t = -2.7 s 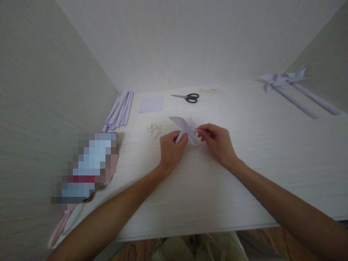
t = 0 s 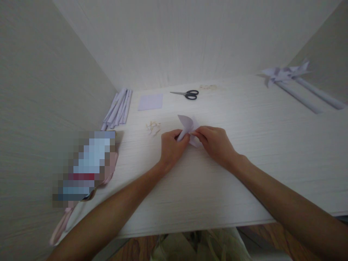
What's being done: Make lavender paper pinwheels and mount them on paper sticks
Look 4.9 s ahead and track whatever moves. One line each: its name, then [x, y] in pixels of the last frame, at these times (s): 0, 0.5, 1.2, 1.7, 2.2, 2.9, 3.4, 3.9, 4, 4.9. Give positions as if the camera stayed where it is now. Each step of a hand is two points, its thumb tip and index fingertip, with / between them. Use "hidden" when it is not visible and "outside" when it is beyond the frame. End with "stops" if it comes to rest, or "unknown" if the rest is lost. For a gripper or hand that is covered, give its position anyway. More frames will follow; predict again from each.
right hand: [194, 133]/[195, 139] [195, 136]/[196, 141] [199, 139]/[196, 139] [198, 135]/[197, 138] [197, 133]/[193, 132] [195, 133]/[195, 135] [195, 133]/[194, 137] [194, 132]/[194, 136] [196, 132]/[193, 135] [198, 133]/[193, 137]

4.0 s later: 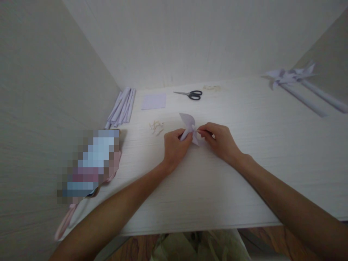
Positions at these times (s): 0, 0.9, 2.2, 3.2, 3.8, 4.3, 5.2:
lavender paper pinwheel: [191, 128] [190, 128] [192, 126] [197, 126] stops
left hand: [192, 132]/[190, 141] [192, 133]/[191, 141] [192, 133]/[194, 139] [193, 135]/[196, 135] [193, 137]/[197, 134] [193, 137]/[197, 135] [193, 135]/[199, 133]

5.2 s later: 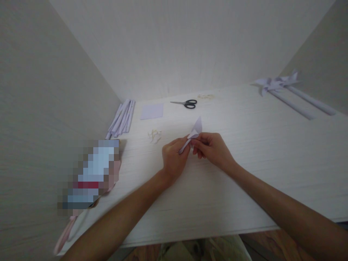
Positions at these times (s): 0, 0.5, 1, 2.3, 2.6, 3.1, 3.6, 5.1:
lavender paper pinwheel: [193, 135] [195, 137] [194, 137] [195, 137] [194, 135] [199, 136] [200, 138] [202, 138]
left hand: [188, 143]/[194, 140] [188, 145]/[195, 136] [184, 145]/[192, 135] [184, 144]/[193, 136] [187, 142]/[194, 136] [190, 144]/[197, 135] [189, 146]/[199, 136] [190, 147]/[201, 137]

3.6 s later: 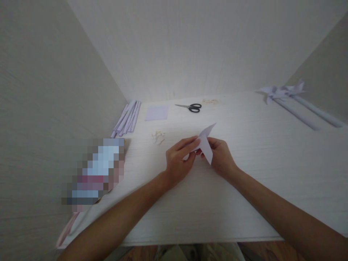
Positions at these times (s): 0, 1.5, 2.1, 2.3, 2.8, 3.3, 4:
lavender paper pinwheel: [204, 142] [206, 142] [197, 137] stops
left hand: [193, 149]/[203, 140] [194, 150]/[205, 141] [193, 144]/[199, 140] [191, 142]/[196, 139] [191, 144]/[197, 139] [192, 144]/[197, 140] [191, 142]/[194, 139]

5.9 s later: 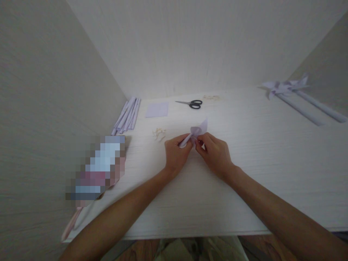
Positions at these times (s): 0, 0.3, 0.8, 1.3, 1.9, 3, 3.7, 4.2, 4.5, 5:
left hand: [191, 140]/[195, 136] [191, 140]/[194, 137] [191, 140]/[195, 139] [190, 140]/[194, 138] [198, 143]/[199, 135] [193, 141]/[197, 132] [199, 143]/[201, 135] [195, 136]/[198, 134] stops

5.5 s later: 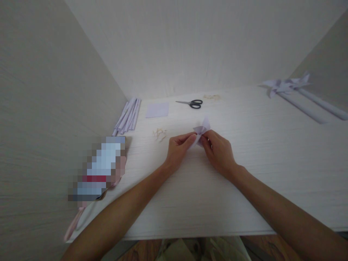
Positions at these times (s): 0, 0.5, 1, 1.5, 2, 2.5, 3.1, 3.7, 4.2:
left hand: [196, 136]/[198, 132] [198, 138]/[199, 133] [198, 137]/[200, 132] [198, 138]/[198, 133] [197, 136]/[197, 132] [196, 137]/[200, 131] [200, 144]/[203, 133] [199, 140]/[201, 131] [198, 140]/[198, 131]

